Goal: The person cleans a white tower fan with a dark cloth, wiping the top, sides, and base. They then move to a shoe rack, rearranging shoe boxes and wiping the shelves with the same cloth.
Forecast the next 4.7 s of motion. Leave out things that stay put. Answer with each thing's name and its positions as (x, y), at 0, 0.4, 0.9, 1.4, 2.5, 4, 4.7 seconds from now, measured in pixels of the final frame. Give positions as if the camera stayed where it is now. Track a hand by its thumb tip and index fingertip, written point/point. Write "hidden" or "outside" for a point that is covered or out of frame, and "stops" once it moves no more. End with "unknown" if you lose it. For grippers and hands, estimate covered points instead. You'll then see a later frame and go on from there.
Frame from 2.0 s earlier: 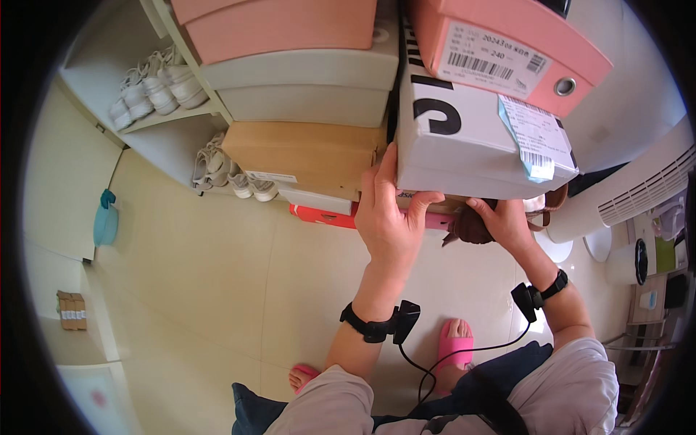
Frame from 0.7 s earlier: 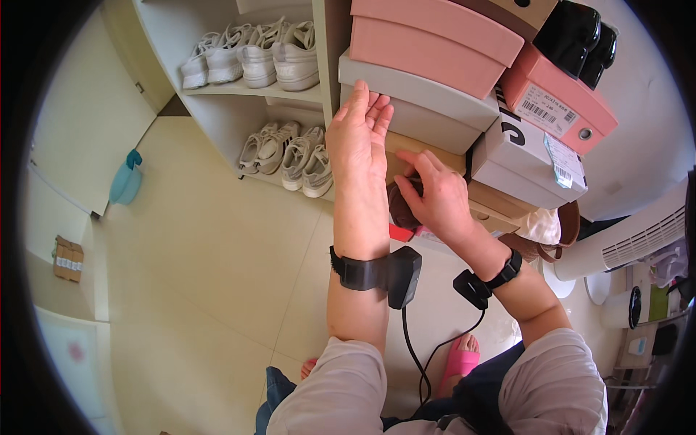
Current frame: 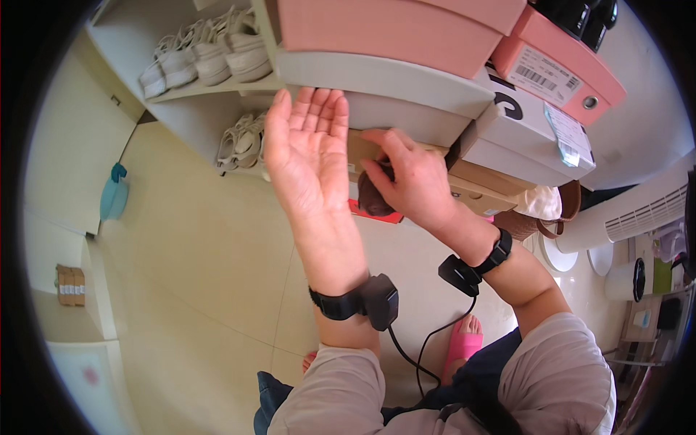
dark brown cloth: (375, 190) (483, 223) (580, 183) (572, 187) (521, 69) hidden hidden
pink shoe box with label and metal eyelet: (557, 72) (557, 72) (557, 74) (560, 87) (592, 99) stops
left hand: (274, 96)/(305, 88) (403, 135)/(379, 114) (521, 141)/(522, 34) (519, 129)/(527, 36) (339, 13)/outside unknown
right hand: (366, 165)/(370, 143) (494, 196)/(499, 172) (591, 139)/(586, 107) (581, 154)/(587, 126) (534, 44)/outside unknown

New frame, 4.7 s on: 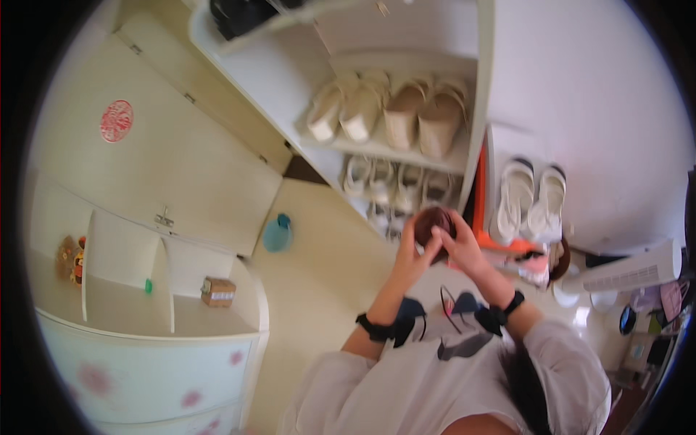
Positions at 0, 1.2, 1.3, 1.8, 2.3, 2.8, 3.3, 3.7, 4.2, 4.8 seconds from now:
dark brown cloth: (433, 228) outside outside outside outside outside outside (142, 86) (279, 241) (332, 258)
pair of black leather loafers: (239, 15) (239, 15) (239, 15) (250, 8) (245, 5) (198, 19) (143, 110) (171, 184) (269, 262) (306, 261)
pair of black shoes in clear plastic bag: hidden outside outside outside outside outside outside (180, 50) (265, 237) (328, 248)
left hand: (437, 236)/(423, 212) (215, 31)/outside (222, 3)/outside outside outside (169, 4)/(187, 10) (85, 163)/(112, 134) (124, 231)/(140, 209) (258, 254)/(250, 256) (313, 266)/(307, 264)
right hand: (432, 231)/(434, 213) outside unknown

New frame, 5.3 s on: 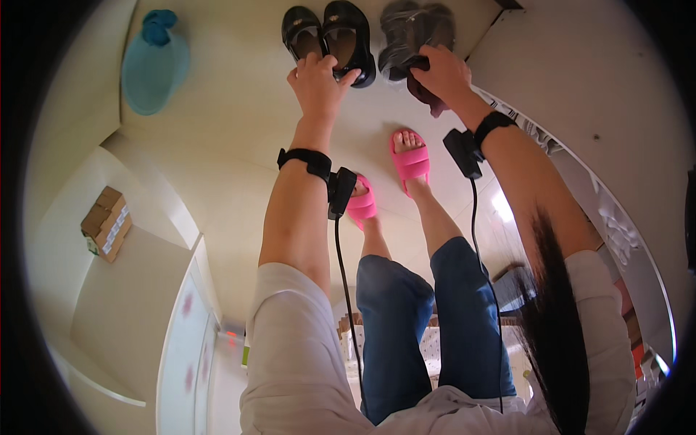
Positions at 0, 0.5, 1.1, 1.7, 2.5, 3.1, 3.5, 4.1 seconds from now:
dark brown cloth: (426, 89) (426, 122) outside hidden hidden hidden hidden hidden
left hand: (356, 77)/(335, 72) (398, 132)/(367, 97) unknown
right hand: (413, 72)/(419, 59) (423, 100)/(434, 79) unknown

